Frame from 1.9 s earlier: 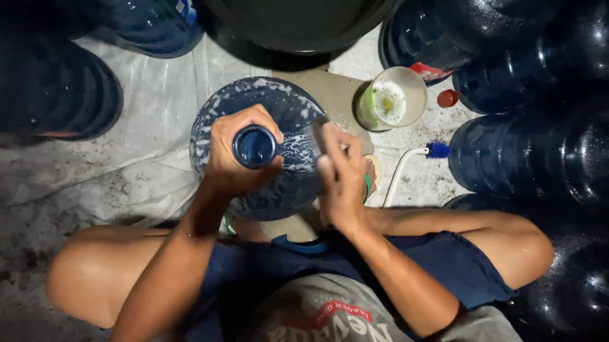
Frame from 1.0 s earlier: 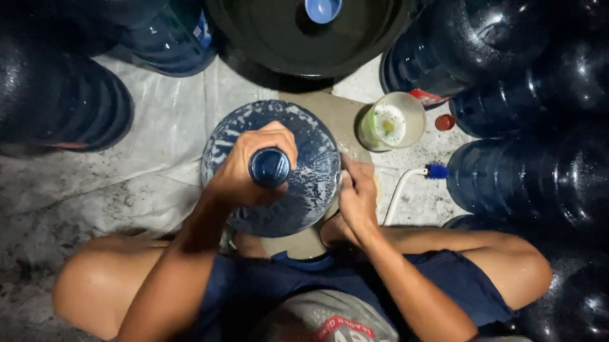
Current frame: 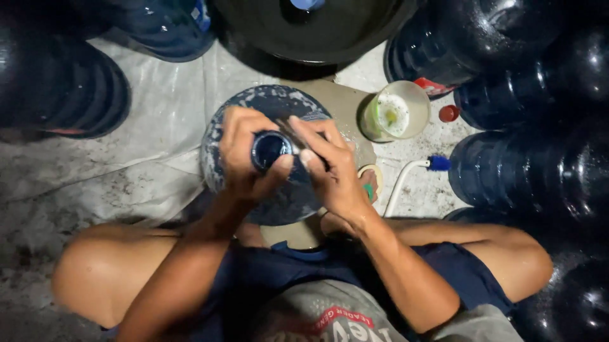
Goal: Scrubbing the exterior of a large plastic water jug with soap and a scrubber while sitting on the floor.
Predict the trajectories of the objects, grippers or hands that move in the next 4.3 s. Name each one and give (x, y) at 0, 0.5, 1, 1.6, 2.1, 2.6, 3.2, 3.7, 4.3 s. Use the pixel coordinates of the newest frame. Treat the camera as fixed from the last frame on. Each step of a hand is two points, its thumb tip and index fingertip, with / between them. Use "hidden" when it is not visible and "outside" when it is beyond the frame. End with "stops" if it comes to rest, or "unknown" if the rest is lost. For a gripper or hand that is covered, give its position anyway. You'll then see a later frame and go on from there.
dark hand scrub brush: (290, 133) (341, 119) (333, 155) (353, 156) (320, 149) (324, 122) (316, 171) (347, 137) (339, 131)
left hand: (292, 161)/(276, 132) (293, 154)/(278, 132) (299, 133)/(283, 129) (306, 155)/(299, 139) (304, 154)/(297, 141) (299, 158)/(290, 142) (303, 160)/(291, 143) (298, 156)/(289, 143) (298, 157)/(291, 147)
right hand: (303, 151)/(290, 118) (344, 138)/(348, 108) (334, 176)/(338, 149) (353, 171)/(365, 147) (321, 172)/(329, 140) (333, 145)/(329, 111) (321, 200)/(323, 169) (351, 156)/(354, 126) (343, 151)/(349, 120)

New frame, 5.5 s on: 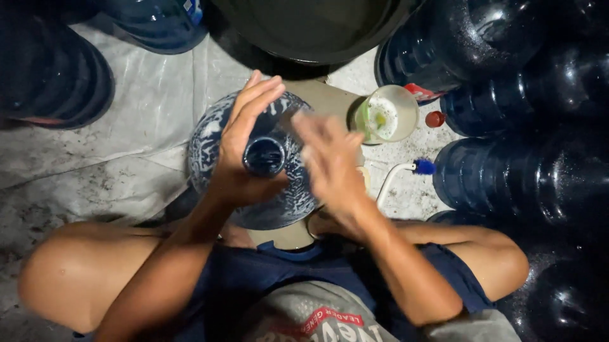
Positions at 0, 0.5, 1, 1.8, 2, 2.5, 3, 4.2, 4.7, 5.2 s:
soapy blue water jug: (259, 160) (267, 155) (273, 160) (272, 155) (272, 158) (274, 159) (278, 155) (262, 157) stops
dark hand scrub brush: (291, 124) (337, 187) (329, 132) (335, 126) (331, 156) (289, 98) (344, 162) (281, 183) (318, 145) (285, 183)
left hand: (302, 181)/(281, 88) (292, 151)/(275, 140) (307, 166)/(294, 153) (307, 172)/(292, 151) (301, 180)/(295, 163) (308, 174)/(289, 102) (312, 152)/(294, 134) (232, 109)/(220, 85) (246, 89)/(211, 62) (238, 103)/(214, 85)
right hand: (305, 151)/(291, 119) (335, 205)/(352, 177) (336, 153)/(338, 122) (341, 149)/(343, 117) (335, 179)/(339, 150) (299, 116)/(271, 90) (344, 187)/(354, 160) (300, 214)/(284, 198) (325, 169)/(328, 142) (297, 202)/(291, 182)

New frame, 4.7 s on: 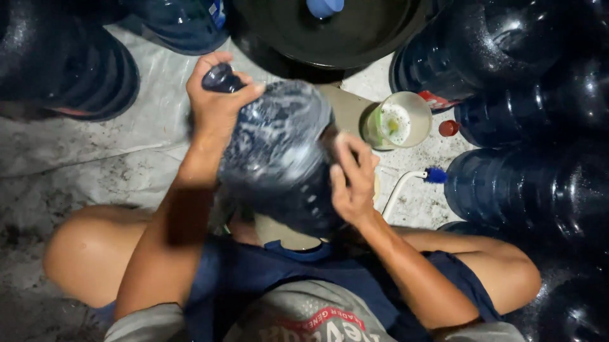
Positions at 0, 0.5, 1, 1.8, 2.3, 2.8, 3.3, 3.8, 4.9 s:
soapy blue water jug: (278, 152) (277, 154) (278, 160) (276, 171) (277, 164) (278, 157) (280, 157) (274, 161) (273, 161)
dark hand scrub brush: (330, 143) (296, 178) (334, 123) (335, 136) (287, 203) (340, 128) (307, 183) (316, 181) (320, 170)
left hand: (264, 86)/(233, 59) (255, 100)/(234, 81) (259, 111)/(240, 87) (260, 113)/(246, 95) (252, 111)/(237, 93) (260, 121)/(246, 98) (262, 106)/(242, 91) (256, 119)/(236, 96) (249, 123)/(228, 97)
right hand: (336, 167)/(340, 140) (307, 197)/(302, 177) (342, 145)/(342, 119) (341, 156)/(342, 131) (302, 233)/(293, 206) (347, 151)/(352, 125) (310, 217)/(308, 195) (321, 211)/(312, 195) (330, 194)/(322, 172)

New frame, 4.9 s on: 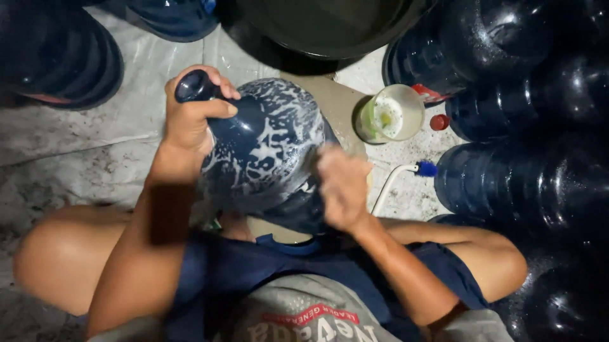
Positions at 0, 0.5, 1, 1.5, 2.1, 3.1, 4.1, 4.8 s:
soapy blue water jug: (267, 152) (268, 150) (268, 150) (273, 155) (273, 157) (274, 166) (276, 170) (285, 158)
dark hand scrub brush: (316, 161) (313, 147) (284, 195) (332, 133) (334, 152) (297, 185) (294, 203) (311, 193)
left hand: (243, 113)/(220, 84) (239, 107)/(226, 84) (240, 110)/(228, 87) (248, 94)/(231, 76) (247, 116)/(231, 86) (250, 105)/(236, 92) (260, 116)/(247, 100) (273, 99)/(253, 88)
right hand: (326, 187)/(319, 164) (324, 174)/(323, 146) (309, 224)/(294, 200) (334, 154)/(339, 127) (342, 168)/(339, 148) (321, 211)/(303, 188) (317, 222)/(301, 204) (323, 213)/(316, 194)

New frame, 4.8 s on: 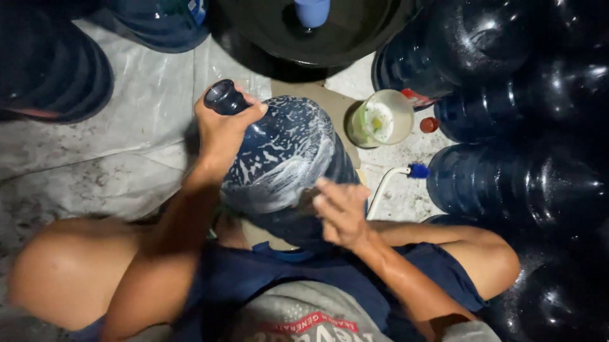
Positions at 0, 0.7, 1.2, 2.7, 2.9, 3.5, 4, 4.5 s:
dark hand scrub brush: (309, 199) (300, 193) (340, 138) (351, 143) (313, 179) (343, 132) (279, 191) (333, 169)
left hand: (269, 108)/(249, 98) (268, 120)/(250, 107) (267, 123)/(250, 109) (282, 113)/(265, 99) (275, 128)/(256, 102) (274, 139)/(264, 108) stops
right hand: (322, 219)/(315, 200) (327, 220)/(304, 197) (349, 159)/(347, 135) (353, 163)/(357, 139) (324, 198)/(318, 180) (351, 151)/(347, 127) (305, 215)/(279, 193) (346, 193)/(336, 171)

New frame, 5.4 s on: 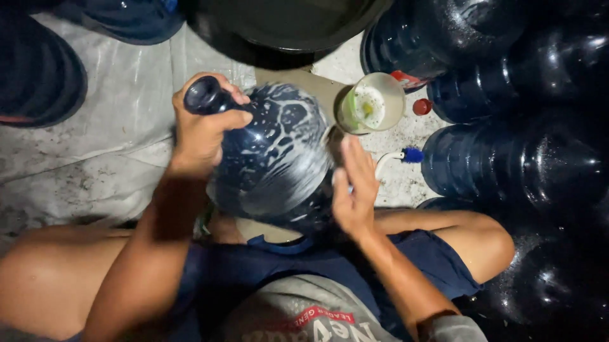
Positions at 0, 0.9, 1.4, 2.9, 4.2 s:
soapy blue water jug: (272, 156) (263, 157) (271, 163) (264, 167) (265, 162)
dark hand scrub brush: (334, 145) (322, 156) (321, 116) (300, 119) (265, 188)
left hand: (257, 117)/(233, 92) (238, 128)/(223, 96) (250, 108)/(223, 94) (249, 103)/(226, 97) (236, 117)/(218, 96)
right hand: (339, 170)/(344, 144) (332, 180)/(323, 164) (335, 138)/(325, 111) (313, 134)/(305, 110) (290, 217)/(274, 196)

